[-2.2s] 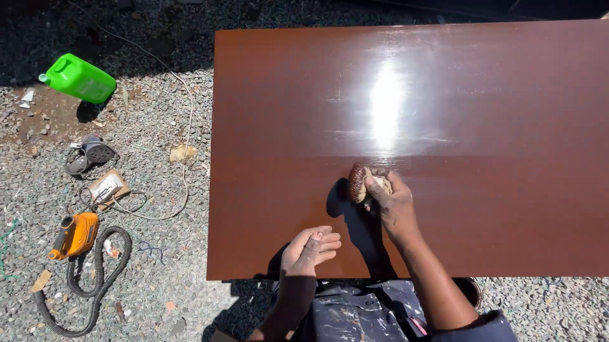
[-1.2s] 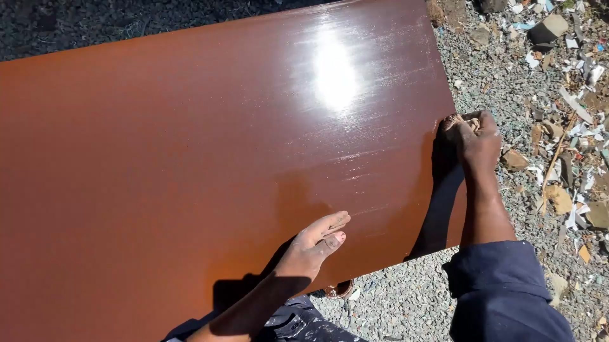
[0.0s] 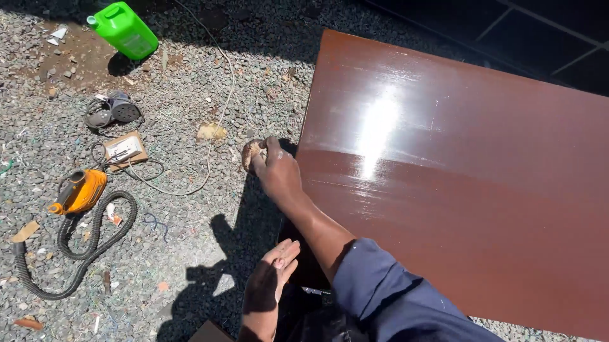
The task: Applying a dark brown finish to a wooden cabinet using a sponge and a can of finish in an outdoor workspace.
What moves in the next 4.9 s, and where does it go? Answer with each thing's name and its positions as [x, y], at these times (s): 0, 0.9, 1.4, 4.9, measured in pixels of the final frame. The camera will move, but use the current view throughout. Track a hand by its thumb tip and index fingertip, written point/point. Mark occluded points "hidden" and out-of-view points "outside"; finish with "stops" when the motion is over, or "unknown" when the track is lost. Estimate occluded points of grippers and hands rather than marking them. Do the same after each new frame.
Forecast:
brown-stained sponge pad: [253, 155] outside outside hidden
left hand: [286, 260]/[294, 244] outside outside unknown
right hand: [266, 154]/[278, 145] outside outside unknown

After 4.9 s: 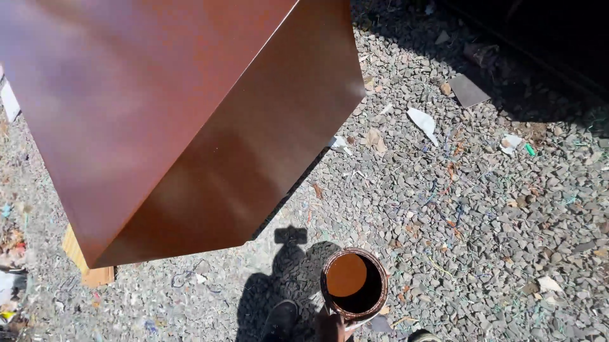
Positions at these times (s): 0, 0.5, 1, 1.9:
open can of brown finish: hidden hidden [389, 276] [409, 257]

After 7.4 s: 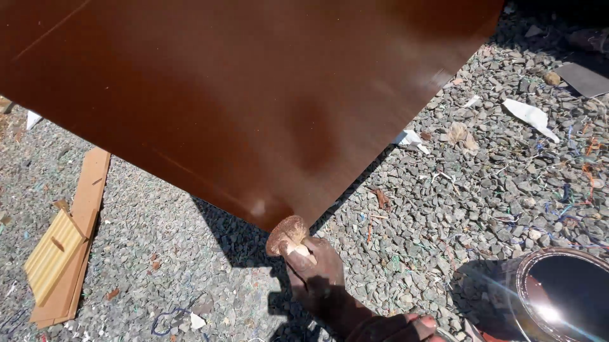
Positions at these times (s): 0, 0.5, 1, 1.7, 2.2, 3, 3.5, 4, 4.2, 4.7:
brown-stained sponge pad: [289, 237] [475, 55] [481, 39] [250, 294] [432, 73] [395, 95] [328, 251] [566, 291] [539, 281] [547, 286]
right hand: [288, 266]/[295, 256] [483, 70]/[483, 48] [488, 40]/[496, 34] [255, 302]/[253, 285] [439, 91]/[435, 68] [396, 96]/[407, 94] [334, 266]/[342, 253] [569, 290]/[566, 278] [547, 287]/[545, 284] [554, 286]/[557, 287]

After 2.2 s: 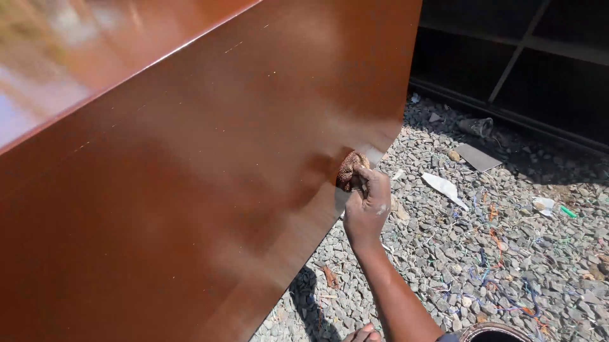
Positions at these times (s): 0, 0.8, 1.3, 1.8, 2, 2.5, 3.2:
brown-stained sponge pad: [352, 171] [320, 194] outside outside outside outside outside
right hand: [360, 186]/[353, 168] [321, 195]/[330, 193] outside outside outside outside [496, 336]/outside

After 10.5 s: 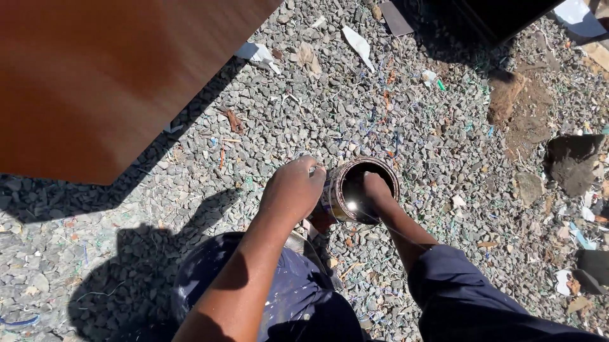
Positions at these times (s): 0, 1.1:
left hand: [321, 170]/[316, 165] [312, 156]/[310, 150]
right hand: [365, 191]/[365, 189] [354, 178]/[353, 187]

